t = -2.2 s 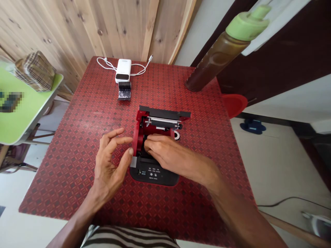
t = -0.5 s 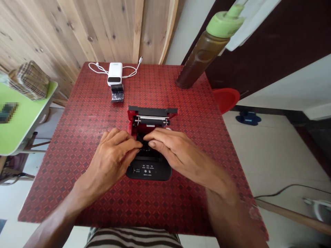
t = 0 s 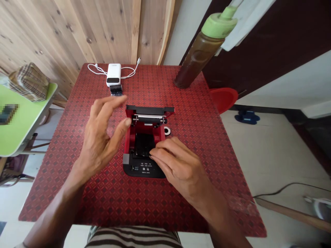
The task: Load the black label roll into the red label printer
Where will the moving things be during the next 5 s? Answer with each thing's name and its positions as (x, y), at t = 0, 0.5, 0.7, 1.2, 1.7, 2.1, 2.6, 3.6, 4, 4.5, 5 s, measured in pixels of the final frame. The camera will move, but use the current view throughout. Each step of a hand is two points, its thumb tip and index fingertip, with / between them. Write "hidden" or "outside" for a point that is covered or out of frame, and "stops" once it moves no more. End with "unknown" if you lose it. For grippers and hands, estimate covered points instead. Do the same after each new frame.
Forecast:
black label roll with white core: (144, 143) hidden hidden hidden hidden hidden hidden (141, 141) (141, 142) (146, 141) (173, 164)
left hand: (132, 121)/(132, 103) (134, 133)/(137, 132) (133, 144)/(130, 124) (135, 146)/(131, 130) (125, 151)/(126, 135) (127, 154)/(125, 135) (128, 152)/(125, 135) (128, 155)/(126, 137) stops
right hand: (158, 152)/(149, 159) (161, 161)/(150, 162) (160, 162)/(149, 164) (155, 161)/(150, 162) (172, 169)/(172, 157) (156, 178)/(158, 157) (156, 177)/(159, 155) (146, 138)/(141, 143) (144, 135)/(137, 136) (151, 142)/(147, 143) (174, 162)/(177, 159)

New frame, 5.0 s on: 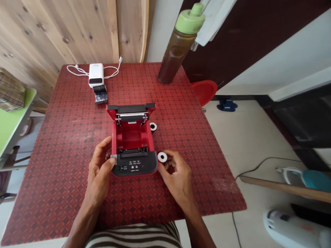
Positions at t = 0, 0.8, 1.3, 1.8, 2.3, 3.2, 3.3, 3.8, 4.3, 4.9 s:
black label roll with white core: (153, 127) (153, 127) (168, 126) (154, 143) (129, 140) (131, 139) (130, 139) (131, 139) (131, 138) hidden
left hand: (115, 155)/(112, 138) (115, 155)/(113, 138) (115, 155)/(113, 138) (116, 155)/(114, 139) (116, 155)/(115, 139) (118, 155)/(116, 139) (118, 155)/(115, 139) (117, 155)/(116, 139) (107, 132)/(104, 115) (116, 140)/(114, 130)
right hand: (164, 156)/(167, 153) (166, 142)/(163, 134) (163, 132)/(165, 125) (153, 152)/(152, 138) (137, 141)/(133, 140) (139, 137)/(129, 138) (139, 142)/(129, 146) (134, 147)/(135, 157) (141, 148)/(135, 153) (147, 157)/(136, 158)

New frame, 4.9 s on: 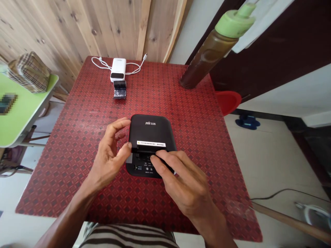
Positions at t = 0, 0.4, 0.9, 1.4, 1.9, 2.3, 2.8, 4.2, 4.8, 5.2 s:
black label roll with white core: hidden hidden hidden hidden hidden (149, 141) (149, 141) (201, 124) (173, 135) (173, 133)
left hand: (134, 138)/(133, 127) (132, 144)/(128, 125) (131, 145)/(129, 129) (133, 153)/(131, 134) (132, 150)/(131, 135) (132, 151)/(131, 135) (130, 151)/(131, 134) stops
right hand: (163, 162)/(150, 160) (160, 160)/(151, 158) (159, 164)/(158, 150) (159, 174)/(173, 151) (158, 174)/(173, 151) (158, 173)/(172, 151) (166, 145)/(155, 142) (191, 126)/(201, 126) (168, 141)/(169, 133) (183, 159)/(179, 148)

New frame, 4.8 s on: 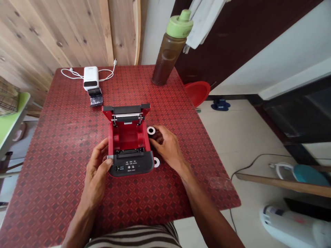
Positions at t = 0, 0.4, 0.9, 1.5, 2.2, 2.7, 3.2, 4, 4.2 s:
black label roll with white core: (156, 163) (156, 163) (161, 163) (128, 153) (122, 144) (123, 140) stops
left hand: (111, 156)/(108, 140) (111, 156)/(108, 140) (110, 156)/(109, 140) (112, 157)/(112, 141) (120, 154)/(123, 152) (114, 142)/(117, 143) (98, 145)/(101, 145) stops
right hand: (149, 138)/(149, 130) (164, 152)/(159, 142) (155, 164)/(155, 158) (134, 161)/(134, 151) (132, 144)/(128, 145) (132, 138)/(128, 140) (133, 143)/(131, 148) (131, 148)/(138, 160) (130, 147)/(137, 158)

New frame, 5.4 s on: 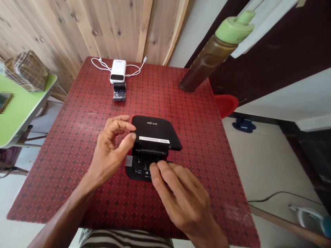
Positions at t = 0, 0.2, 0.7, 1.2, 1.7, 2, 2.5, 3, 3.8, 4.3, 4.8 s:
black label roll with white core: hidden hidden hidden hidden hidden hidden (148, 146) (148, 146) (146, 140) (221, 165) (173, 177)
left hand: (136, 132)/(134, 129) (135, 143)/(130, 126) (137, 145)/(134, 128) (129, 150)/(130, 134) (130, 156)/(129, 137) (130, 156)/(129, 137) (131, 155)/(130, 136) (130, 156)/(130, 137) (130, 157)/(130, 138) (129, 155)/(128, 137) (128, 156)/(128, 136)
right hand: (160, 173)/(151, 166) (158, 173)/(149, 166) (157, 169)/(157, 154) (167, 180)/(175, 161) (154, 179)/(161, 162) (153, 177)/(161, 161) (152, 178)/(162, 161) (173, 163)/(169, 152) (147, 142)/(144, 140) (202, 163)/(214, 161) (168, 181)/(169, 167)

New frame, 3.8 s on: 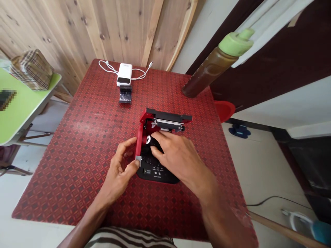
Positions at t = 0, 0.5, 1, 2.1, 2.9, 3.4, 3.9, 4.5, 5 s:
black label roll with white core: (153, 142) (226, 168) (179, 178) (182, 181) stops
black label roll with white core: (181, 141) (181, 141) (181, 141) (236, 171) (152, 144) (151, 143) (153, 143) (154, 143) (158, 145)
left hand: (139, 157)/(138, 140) (138, 156)/(136, 139) (136, 157)/(136, 138) (138, 156)/(136, 139) (139, 158)/(138, 140) (139, 158)/(138, 141) (140, 157)/(139, 141) (140, 158)/(138, 141) (140, 107)/(146, 111)
right hand: (154, 144)/(150, 142) (207, 165)/(218, 164) (173, 183)/(174, 169) (210, 173)/(210, 151) (159, 142)/(154, 142) (159, 141)/(153, 140) (161, 144)/(152, 141) (159, 149)/(156, 160) (167, 160)/(160, 165)

